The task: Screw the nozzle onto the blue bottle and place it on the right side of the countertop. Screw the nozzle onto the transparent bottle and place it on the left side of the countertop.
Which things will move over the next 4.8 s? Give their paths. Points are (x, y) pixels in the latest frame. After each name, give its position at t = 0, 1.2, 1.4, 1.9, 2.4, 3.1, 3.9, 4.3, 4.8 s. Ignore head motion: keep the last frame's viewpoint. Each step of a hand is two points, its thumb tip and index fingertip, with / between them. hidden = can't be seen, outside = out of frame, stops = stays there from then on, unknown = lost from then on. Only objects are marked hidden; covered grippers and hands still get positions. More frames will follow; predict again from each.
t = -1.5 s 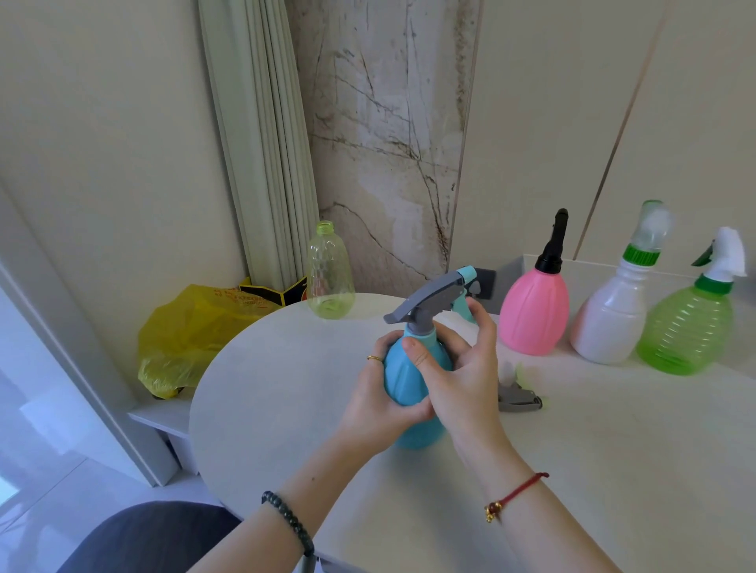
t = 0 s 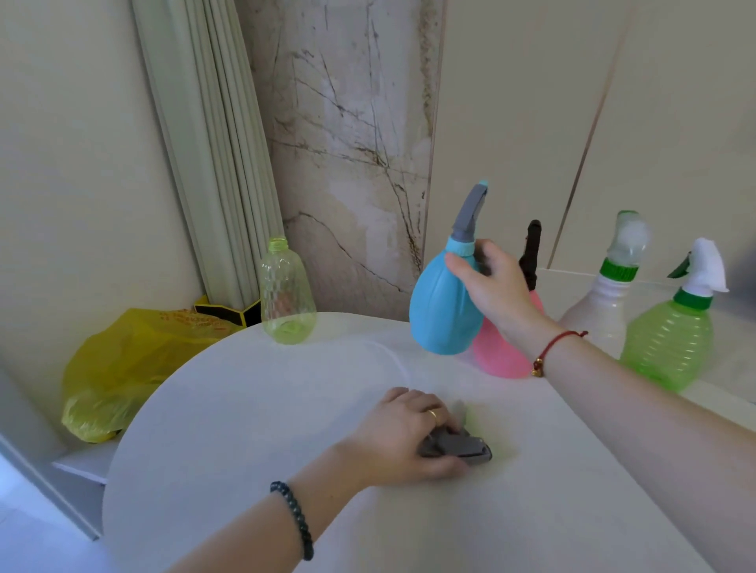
blue spray bottle: (446, 301) (435, 317) stops
transparent pale green bottle: (286, 295) (286, 295) (286, 295) (305, 314) (343, 381) (377, 397) (385, 418) stops
gray and pale green spray nozzle: (455, 443) (398, 450) (398, 450) (392, 444) (526, 177) (403, 227) (390, 295) (389, 304) (360, 312)
left hand: (463, 459)/(456, 421) (391, 276)/(385, 262) (303, 254)/(245, 225) (325, 304)/(290, 283) (366, 381)/(331, 329) (403, 397)/(363, 336) (404, 323)/(387, 309) (381, 321)/(398, 332) (383, 342)/(411, 338)
right hand: (445, 253)/(448, 248) (426, 332)/(462, 280) (400, 389)/(413, 336) (378, 458)/(360, 414) (507, 113)/(474, 167) (345, 215)/(368, 249) (362, 324)/(386, 329) (385, 310)/(372, 282) (371, 329)/(393, 277)

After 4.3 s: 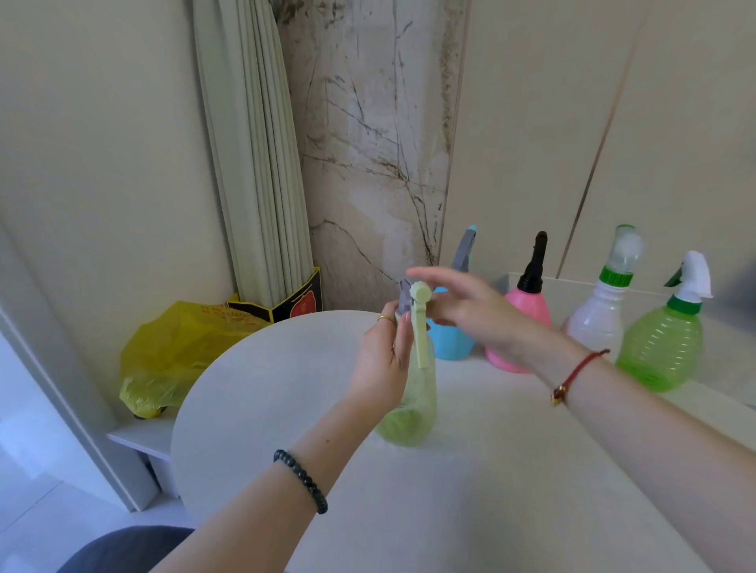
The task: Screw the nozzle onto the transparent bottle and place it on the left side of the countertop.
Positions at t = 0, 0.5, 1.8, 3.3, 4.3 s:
transparent pale green bottle: (412, 390) (413, 388) (408, 389) (387, 387) (385, 299)
gray and pale green spray nozzle: (413, 298) (390, 304) (395, 287) (385, 282) (394, 230)
left hand: (409, 310)/(421, 321) (409, 328)/(433, 325) (432, 377)/(407, 329) (379, 366)/(371, 321) (393, 324)/(365, 295)
right hand: (411, 302)/(401, 279) (400, 317)/(419, 275) (382, 325)/(411, 310) (366, 419)/(401, 339) (377, 332)/(411, 298)

